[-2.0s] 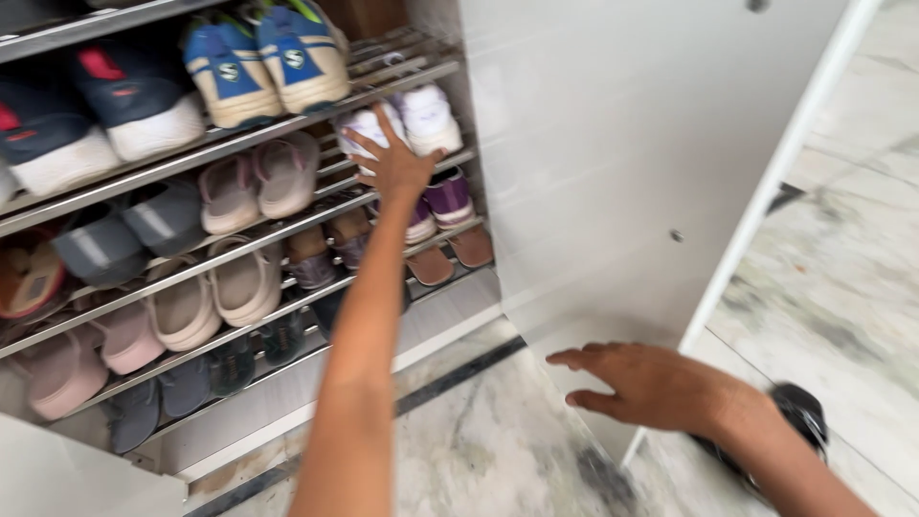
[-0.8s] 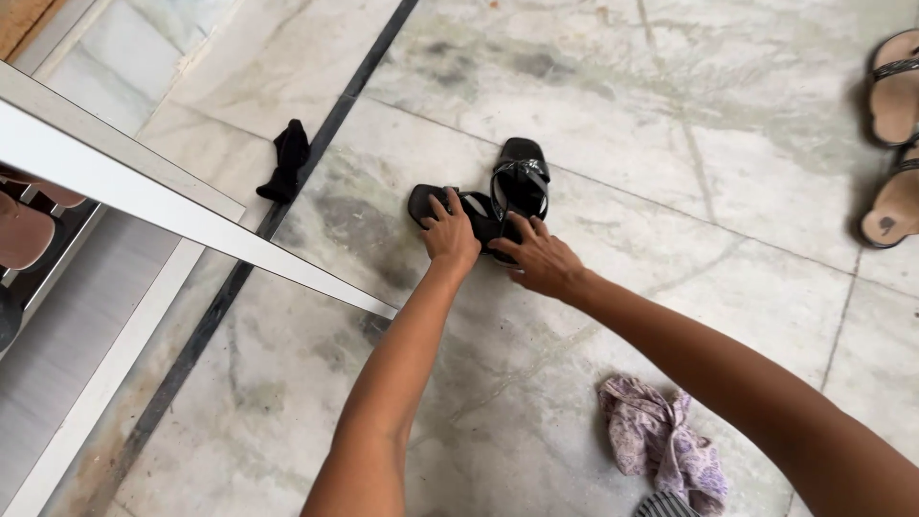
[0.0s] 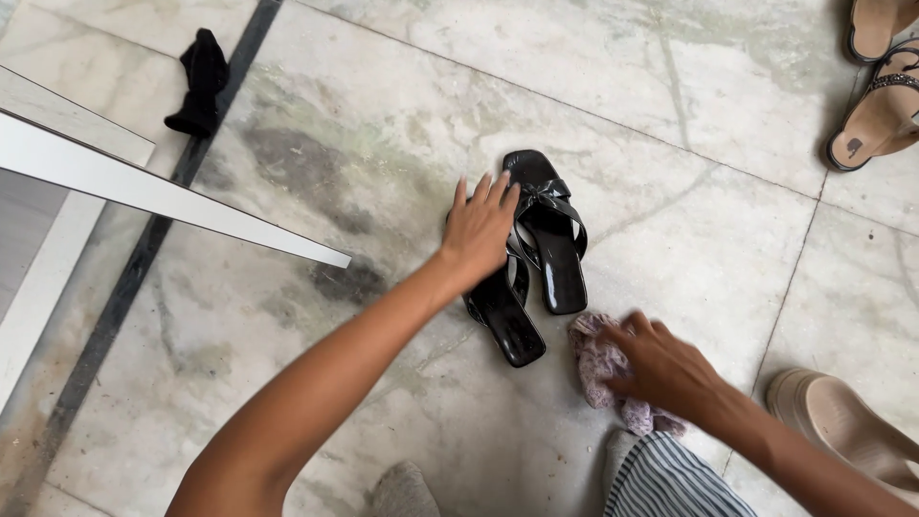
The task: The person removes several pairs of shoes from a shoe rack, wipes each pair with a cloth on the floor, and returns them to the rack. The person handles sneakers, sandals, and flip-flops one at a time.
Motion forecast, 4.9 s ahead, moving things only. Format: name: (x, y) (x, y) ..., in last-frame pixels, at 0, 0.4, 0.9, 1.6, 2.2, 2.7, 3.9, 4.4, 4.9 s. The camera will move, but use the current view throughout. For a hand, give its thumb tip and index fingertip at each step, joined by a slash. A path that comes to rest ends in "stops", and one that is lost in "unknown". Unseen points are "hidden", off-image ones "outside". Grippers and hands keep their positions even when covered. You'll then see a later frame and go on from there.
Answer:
glossy black sandal: (495, 294) (502, 301) (502, 301) (502, 301) (495, 292) (480, 268) (472, 298) (475, 285) (482, 270)
glossy black sandal: (549, 230) (556, 229) (549, 230) (559, 235) (567, 258) (567, 258) (559, 255) (560, 261) (541, 258)
purple patterned cloth: (610, 371) (587, 307) (534, 213) (645, 335) (641, 318) (509, 291) (571, 417) stops
left hand: (492, 239)/(509, 181) (502, 216)/(542, 161) (512, 186)/(537, 155) (519, 217)/(545, 177) (481, 287)/(469, 242) (483, 267)/(496, 228) (469, 254)/(478, 229) (482, 250)/(482, 225) (478, 260)/(471, 208)
right hand: (605, 384)/(598, 340) (609, 312)/(601, 303) (521, 244)/(526, 217) (640, 343)/(639, 346) (607, 315)/(614, 322) (503, 317)/(482, 287) (600, 248)/(569, 199) (601, 263)/(576, 208) (566, 273)/(575, 221)

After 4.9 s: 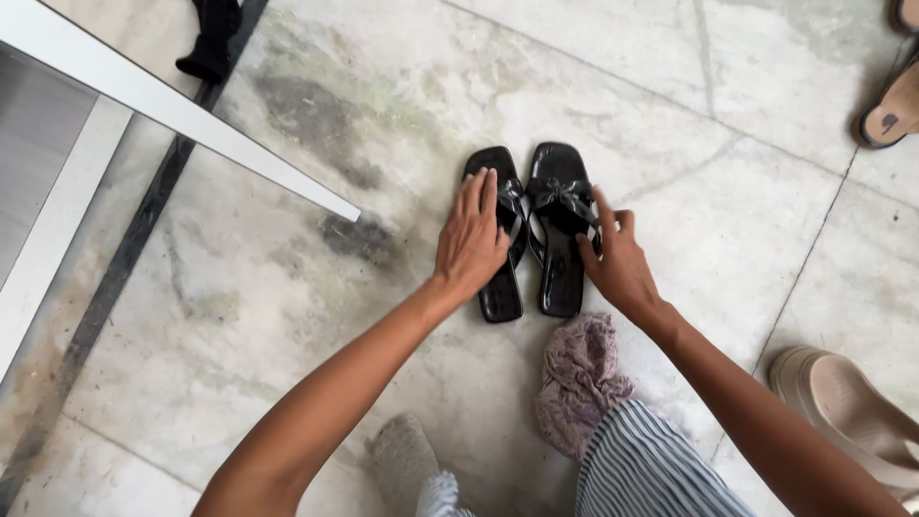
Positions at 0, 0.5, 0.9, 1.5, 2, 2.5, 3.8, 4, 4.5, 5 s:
glossy black sandal: (495, 236) (488, 236) (481, 186) (447, 251) (230, 349) (33, 344) outside outside outside outside
glossy black sandal: (560, 227) (555, 234) (560, 196) (507, 260) (312, 346) (121, 290) (9, 113) (13, 114) (20, 100) outside
left hand: (492, 225)/(488, 171) (543, 248)/(513, 232) (529, 207)/(504, 199) (492, 271)/(469, 248) (297, 352)/(285, 343) (102, 308)/(102, 313) (114, 156)/(44, 123) (100, 155)/(41, 121) (52, 175)/(11, 112) (110, 150)/(24, 103)
right hand: (582, 243)/(596, 189) (581, 259)/(587, 227) (589, 245)/(594, 203) (541, 283)/(543, 250) (455, 336)/(428, 296) (257, 331)/(250, 306) (254, 279)/(241, 272) (207, 253)/(190, 244) (216, 250)/(192, 243) (224, 249)/(199, 245)

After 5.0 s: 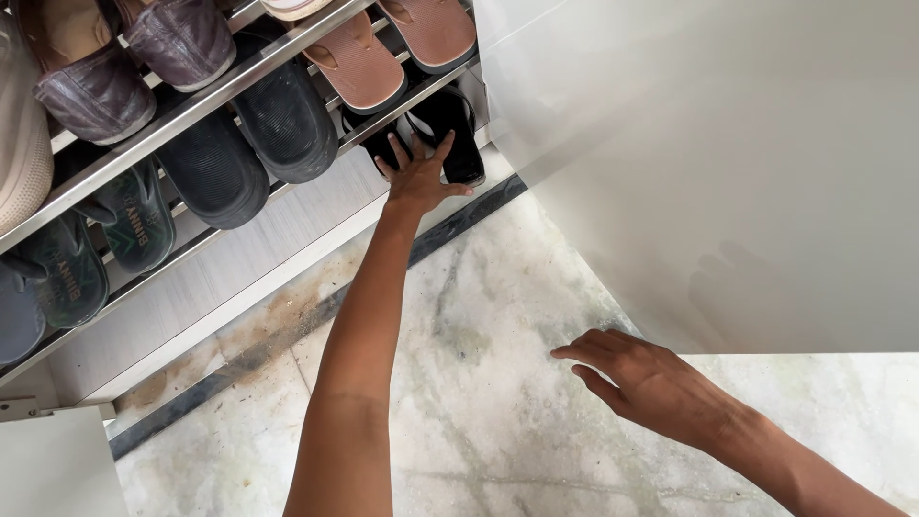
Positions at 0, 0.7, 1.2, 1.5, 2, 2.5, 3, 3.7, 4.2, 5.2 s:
glossy black sandal: (388, 144) (383, 120) (399, 124) (424, 127) stops
glossy black sandal: (451, 135) (436, 99) (470, 107) stops
pair of white and lavender sneakers: hidden hidden hidden hidden outside outside outside (444, 187) (390, 254) (342, 165)
left hand: (474, 196)/(451, 130) (443, 118)/(425, 87) (407, 139)/(385, 117) (476, 139)/(483, 124) outside outside outside (471, 316)/(422, 245) (418, 321)/(402, 296) (378, 175)/(271, 174)
right hand: (580, 381)/(547, 352) (577, 380)/(548, 353) (584, 385)/(553, 355) (578, 365)/(544, 332) (606, 312)/(551, 249) (676, 325)/(615, 262) (676, 354)/(624, 299) (662, 355)/(617, 300) (639, 407)/(602, 355) (589, 394)/(563, 348)

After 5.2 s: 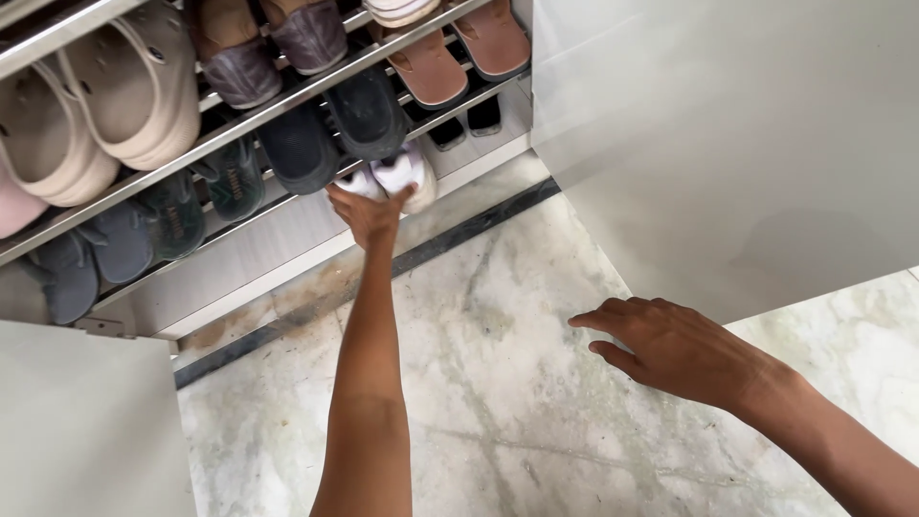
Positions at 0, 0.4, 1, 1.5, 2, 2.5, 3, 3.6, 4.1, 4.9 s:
purple patterned cloth: hidden hidden outside outside outside outside outside outside (795, 451) (711, 502)
pair of white and lavender sneakers: (385, 180) (387, 186) hidden hidden hidden hidden hidden (622, 216) stops
beige slide with cartoon eyes: hidden hidden outside outside outside outside outside (860, 479) stops
beige slide with cartoon eyes: hidden hidden outside outside outside outside outside (815, 396) (810, 409) (799, 395)
left hand: (415, 188)/(327, 185) (420, 175)/(340, 197) outside outside outside outside outside (736, 385)/(761, 341) (724, 415)/(747, 359) (728, 413)/(761, 348)
right hand: (590, 355)/(571, 324) (612, 375)/(589, 348) outside outside outside outside outside outside (744, 478)/(764, 430) (698, 422)/(697, 410)

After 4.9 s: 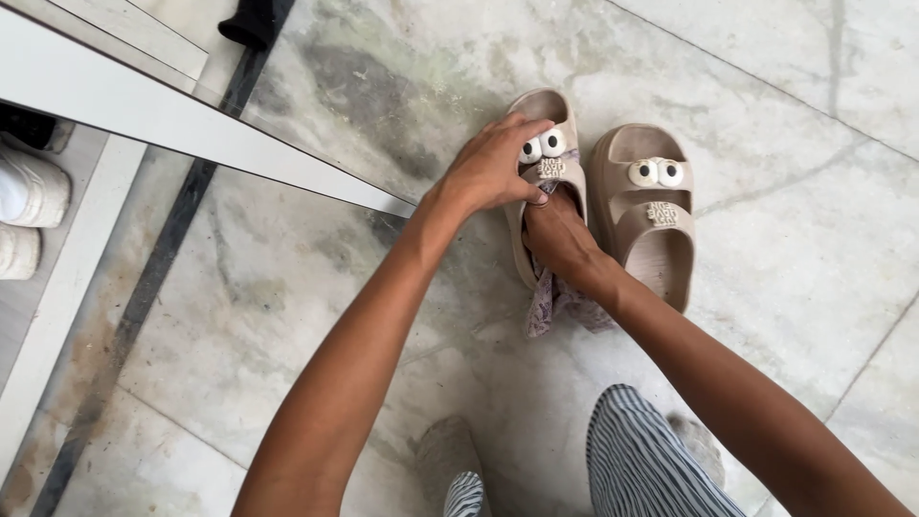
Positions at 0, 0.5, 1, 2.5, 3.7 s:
purple patterned cloth: (560, 294) (566, 296) (688, 298) (773, 312) (666, 120)
beige slide with cartoon eyes: (646, 215) (646, 215) (646, 231) (652, 228) (625, 238)
left hand: (541, 208)/(548, 119) (540, 202)/(544, 117) (630, 246)/(640, 153) (614, 235)/(621, 147) (585, 196)/(603, 189)
right hand: (534, 224)/(528, 213) (580, 327)/(543, 280) (691, 314)/(691, 289) (760, 273)/(737, 234) (683, 164)/(662, 155)

